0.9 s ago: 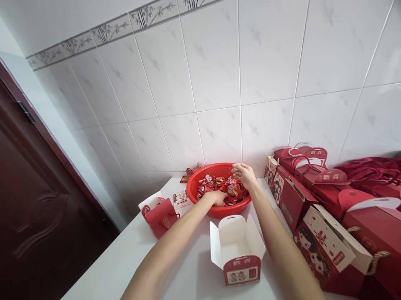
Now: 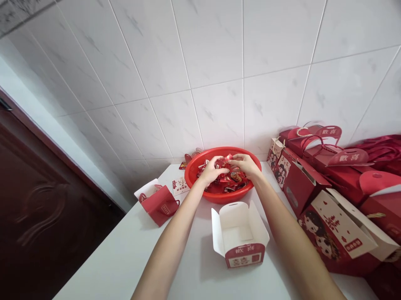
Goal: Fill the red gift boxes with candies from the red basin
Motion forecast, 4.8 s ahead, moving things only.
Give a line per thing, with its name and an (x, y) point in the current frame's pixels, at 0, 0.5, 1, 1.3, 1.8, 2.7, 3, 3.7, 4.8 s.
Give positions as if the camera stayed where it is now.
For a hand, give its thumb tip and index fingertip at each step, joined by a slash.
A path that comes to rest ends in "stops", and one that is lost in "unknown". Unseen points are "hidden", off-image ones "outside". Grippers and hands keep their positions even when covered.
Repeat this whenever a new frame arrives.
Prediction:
left hand: (228, 171)/(225, 158) (226, 168)/(223, 161) (224, 166)/(222, 161) (226, 166)/(228, 165) (225, 165)/(227, 166) (224, 165)/(226, 162) (219, 164)/(225, 161) (223, 167)/(220, 158) (214, 190)/(221, 184)
right hand: (225, 161)/(229, 161) (233, 157)/(239, 158) (224, 162)/(229, 165) (225, 162)/(230, 164) (229, 159)/(231, 160) (225, 166)/(229, 163) stops

